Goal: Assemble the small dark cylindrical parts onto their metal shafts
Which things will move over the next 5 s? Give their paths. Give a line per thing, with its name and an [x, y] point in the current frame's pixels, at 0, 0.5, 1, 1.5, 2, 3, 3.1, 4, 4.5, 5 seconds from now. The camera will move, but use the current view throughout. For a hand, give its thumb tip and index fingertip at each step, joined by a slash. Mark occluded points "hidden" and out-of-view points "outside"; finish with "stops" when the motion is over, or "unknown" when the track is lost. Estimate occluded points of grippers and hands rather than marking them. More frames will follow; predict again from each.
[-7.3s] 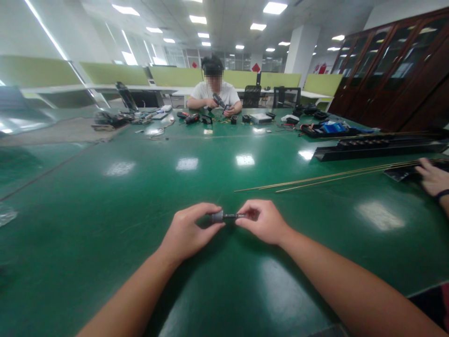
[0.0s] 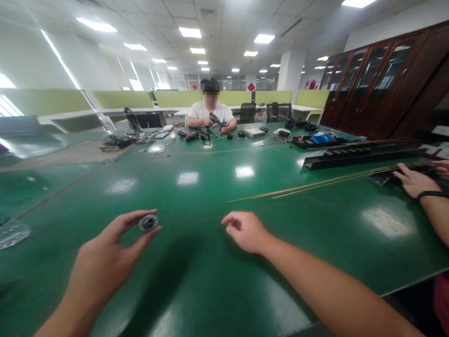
metal shaft with dark cylindrical part: [148, 223] [222, 231] [221, 234] [222, 237] [222, 235] [222, 234] [222, 234] [220, 232] stops
left hand: [167, 223]/[161, 210] [219, 239]/[225, 225] [219, 242]/[222, 232] [221, 244]/[225, 233] [221, 242]/[225, 231] [221, 241]/[224, 229] [221, 241]/[224, 230] [220, 239]/[221, 228] stops
right hand: [228, 230]/[222, 227] [229, 238]/[222, 216] [227, 242]/[226, 227] [227, 243]/[226, 234] [229, 242]/[227, 236] [230, 238]/[229, 236] [230, 238]/[229, 236] [229, 236]/[229, 234] stops

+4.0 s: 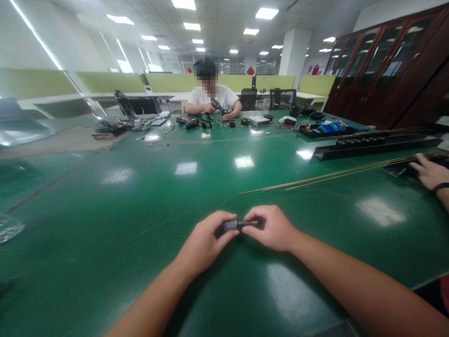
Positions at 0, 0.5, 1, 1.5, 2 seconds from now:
left hand: [235, 232]/[236, 220] [235, 233]/[236, 220] [234, 230]/[235, 218] [232, 228]/[232, 215] [229, 228]/[228, 215]

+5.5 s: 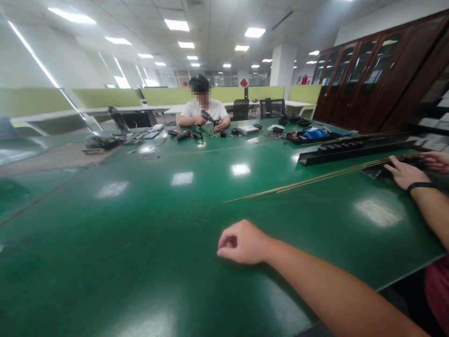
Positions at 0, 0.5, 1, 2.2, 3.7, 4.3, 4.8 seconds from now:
metal shaft with dark cylindrical part: hidden hidden [152, 240] [219, 238] [220, 238] [218, 235] [216, 233]
right hand: [219, 256]/[220, 253] [218, 256]/[219, 253] [218, 235]/[224, 236] [230, 242]/[225, 233] [228, 244]/[227, 241] [228, 241]/[227, 236] [229, 237]/[228, 234]

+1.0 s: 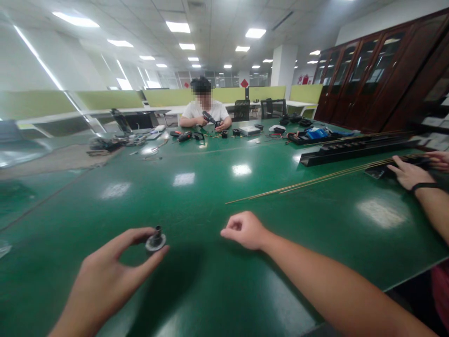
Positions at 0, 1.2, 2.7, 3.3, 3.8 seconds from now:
metal shaft with dark cylindrical part: [156, 241] [222, 239] [223, 239] [221, 236] [219, 234]
left hand: [162, 251]/[152, 236] [224, 246]/[227, 233] [225, 246]/[228, 233] [222, 244]/[225, 231] [220, 241]/[223, 229]
right hand: [221, 236]/[227, 237] [233, 243]/[228, 234] [231, 245]/[229, 242] [231, 242]/[230, 237] [232, 238]/[231, 235]

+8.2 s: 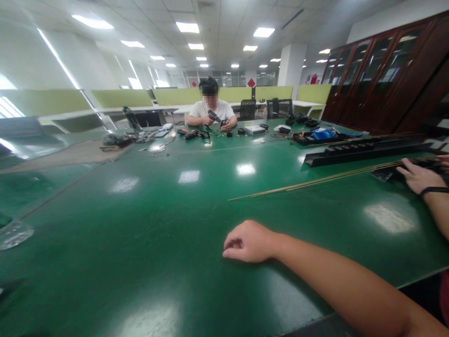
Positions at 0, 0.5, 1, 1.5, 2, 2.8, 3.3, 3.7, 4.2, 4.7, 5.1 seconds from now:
metal shaft with dark cylindrical part: hidden hidden [148, 231] [218, 232] [220, 231] [221, 231] [222, 232] [222, 233] [221, 231] [219, 229] [218, 228]
right hand: [225, 257]/[224, 253] [226, 258]/[225, 253] [227, 241]/[230, 241] [236, 233]/[227, 218] [230, 239]/[226, 228] [229, 237]/[225, 232] [229, 237]/[227, 233] [229, 237]/[228, 234] [230, 236]/[230, 233] [231, 233]/[231, 230] [232, 232]/[232, 229]

